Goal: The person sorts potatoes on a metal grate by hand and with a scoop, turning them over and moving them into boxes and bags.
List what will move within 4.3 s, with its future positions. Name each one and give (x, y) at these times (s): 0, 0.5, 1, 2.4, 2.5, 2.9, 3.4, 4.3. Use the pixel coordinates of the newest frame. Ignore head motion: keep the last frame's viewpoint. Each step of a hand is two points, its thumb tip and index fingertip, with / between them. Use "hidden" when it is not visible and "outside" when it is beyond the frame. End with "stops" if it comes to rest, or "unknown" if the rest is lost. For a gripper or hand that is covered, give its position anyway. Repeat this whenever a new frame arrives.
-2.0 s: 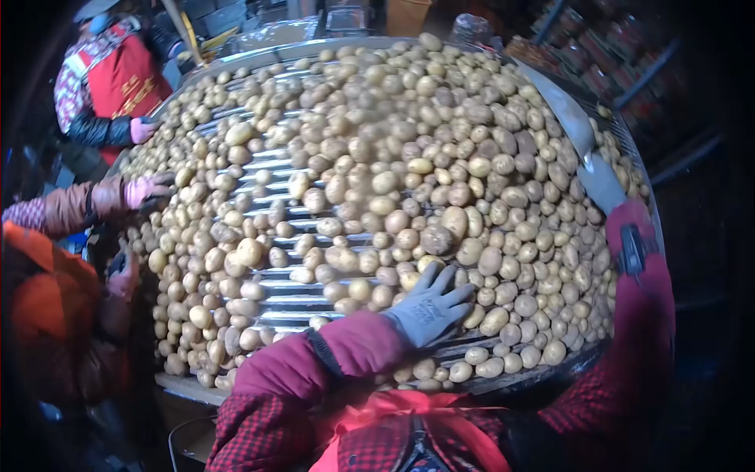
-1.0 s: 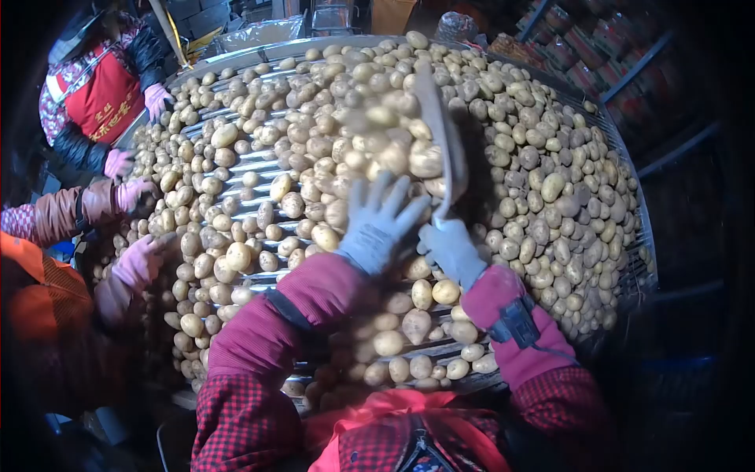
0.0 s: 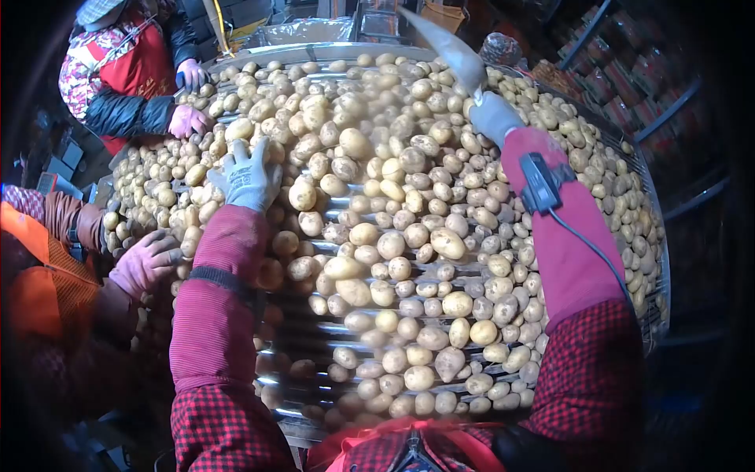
metal scoop: (454, 53) (319, 106) (470, 126) (462, 115) (463, 115) (463, 120) (460, 120) (414, 154)
large yellow potato: hidden hidden hidden (276, 261) (259, 250) (260, 235) (263, 217) (251, 439)
left hand: (275, 171)/(265, 140) (358, 202)/(357, 159) (415, 188)/(429, 167) (277, 255)/(280, 230) (249, 248)/(253, 227) (247, 202)/(236, 178) (271, 226)/(257, 185) (277, 446)/(230, 430)
right hand: (468, 107)/(476, 106) (364, 148)/(369, 151) (469, 196)/(474, 202) (460, 195)/(468, 209) (462, 189)/(469, 208) (459, 195)/(467, 210) (457, 198)/(467, 194) (457, 231)/(477, 203)

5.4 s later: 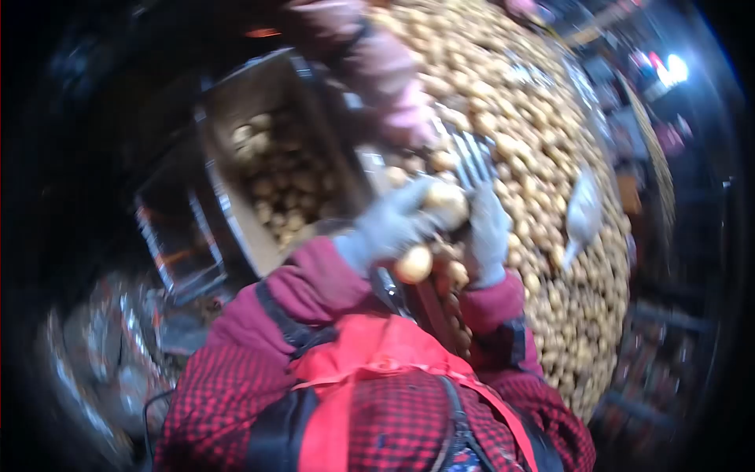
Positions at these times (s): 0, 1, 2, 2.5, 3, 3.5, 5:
metal scoop: (584, 210) (584, 210) (584, 210) (586, 209) (592, 216) (621, 263) (604, 264)
large yellow potato: (445, 204) (170, 206) hidden hidden hidden hidden hidden
round yellow potato: (413, 263) (188, 235) hidden hidden hidden hidden hidden
left hand: (457, 216)/(460, 190) (165, 206)/(167, 199) (466, 285)/(491, 277) (554, 210)/(570, 210) (560, 154)/(571, 153) (577, 142)/(581, 137) (572, 242)/(586, 248)
right hand: (474, 193)/(464, 183) (488, 213)/(474, 201) (566, 267)/(576, 262) (576, 244)/(583, 252) (578, 256)/(578, 257) (597, 274)/(591, 263) (592, 273)/(581, 268)

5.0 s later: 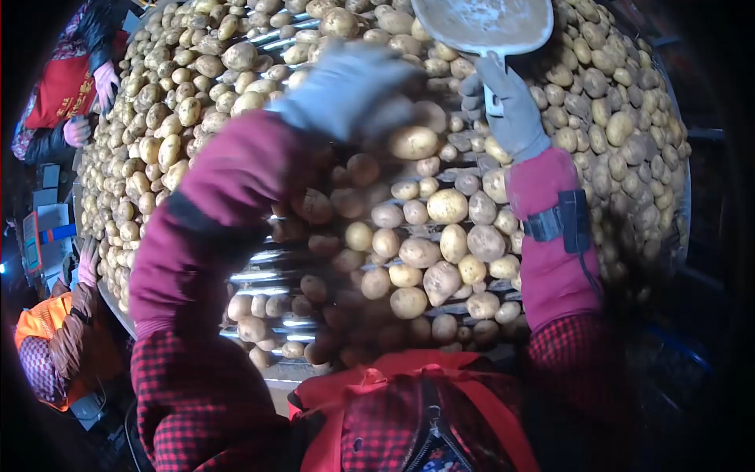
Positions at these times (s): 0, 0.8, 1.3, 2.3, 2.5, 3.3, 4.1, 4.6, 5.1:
metal scoop: (484, 17) (669, 243) (665, 286) (498, 59) (611, 144) (630, 229) (460, 81) (587, 142) (585, 142)
large brownish potato: hidden hidden hidden hidden hidden hidden hidden (321, 211) (310, 192)
left hand: (394, 111)/(421, 74) (517, 246)/(560, 217) (614, 290)/(635, 276) (446, 187)/(446, 149) (418, 175)/(404, 143) (575, 265)/(573, 250) (356, 189)/(362, 152) (433, 345)/(443, 326) (334, 214)/(319, 167)
right hand: (486, 64)/(467, 75) (627, 274)/(617, 273) (624, 301)/(622, 294) (470, 197)/(461, 189) (563, 259)/(564, 237) (548, 263)/(545, 263) (434, 194)/(426, 175) (540, 229)/(533, 212) (533, 224)/(529, 211)

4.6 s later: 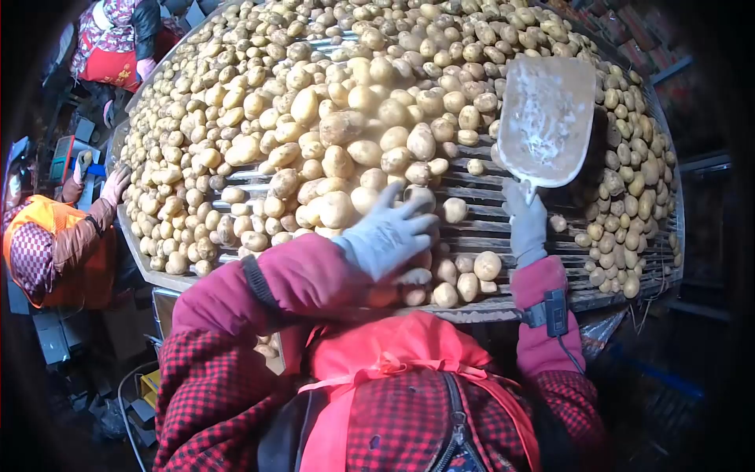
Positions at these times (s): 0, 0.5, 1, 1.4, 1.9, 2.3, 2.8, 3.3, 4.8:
metal scoop: (546, 120) (544, 120) (467, 59) (454, 64) (473, 55) (466, 72) (384, 26) (346, 12) (496, 46)
large brownish potato: (342, 126) (337, 118) (196, 335) (281, 464) hidden hidden hidden hidden hidden
left hand: (413, 262)/(422, 242) (349, 138)/(345, 110) (204, 331)/(180, 323) (277, 458)/(276, 464) (244, 427)/(232, 433) (372, 283)/(394, 252) (361, 208)/(374, 194) (217, 164)/(208, 132) (233, 90)/(225, 62)
right hand: (512, 189)/(508, 183) (506, 187)/(505, 182) (458, 131)/(455, 124) (450, 131)/(453, 124) (464, 131)/(467, 133) (455, 153)/(457, 141) (368, 107)/(376, 95) (345, 83)/(346, 79) (465, 113)/(468, 109)

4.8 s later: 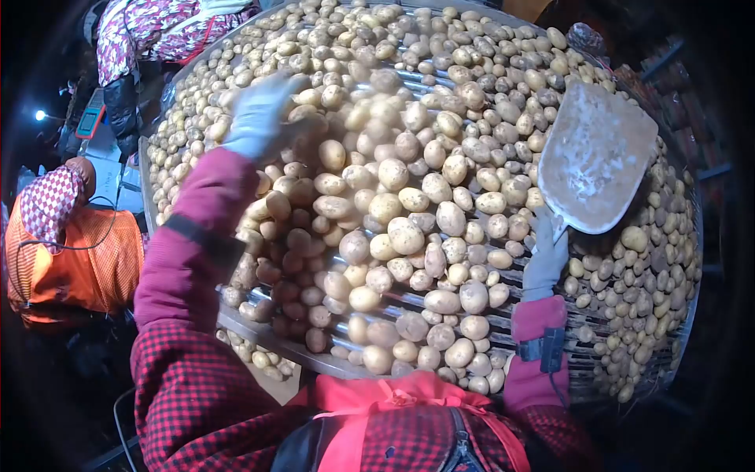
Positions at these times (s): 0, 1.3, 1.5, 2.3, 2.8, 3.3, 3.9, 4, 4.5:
left hand: (309, 117)/(305, 80) (398, 82)/(394, 73) (345, 104)/(345, 94) (330, 209)/(334, 191) (248, 150)/(247, 132) (327, 163)/(329, 145) (270, 156)/(272, 133) (241, 146)/(244, 126) (319, 182)/(323, 157)

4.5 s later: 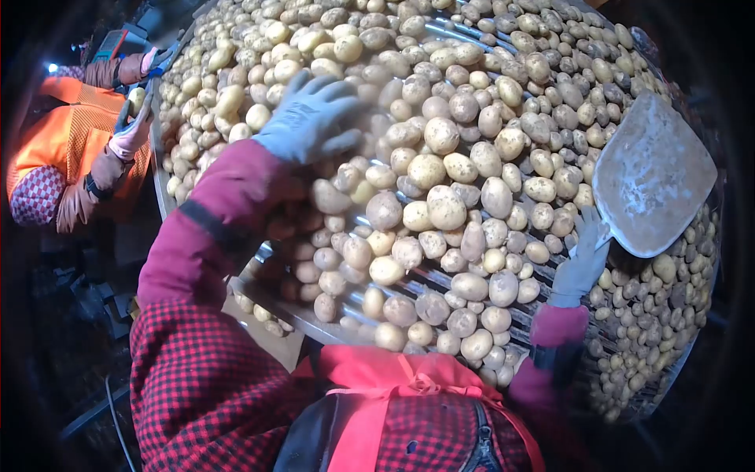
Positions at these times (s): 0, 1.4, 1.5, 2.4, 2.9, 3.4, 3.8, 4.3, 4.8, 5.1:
metal scoop: (652, 175) (655, 177) (654, 176) (653, 177) (654, 176) (652, 180) (651, 179) (653, 177) (651, 187) (640, 199)
left hand: (352, 131)/(360, 103) (496, 218)/(489, 185) (469, 253)/(466, 217) (249, 179)/(233, 158) (333, 232)/(332, 207) (262, 174)/(259, 160) (228, 161)/(229, 138) (360, 233)/(361, 212) (387, 319)/(403, 299) (456, 387)/(471, 379)

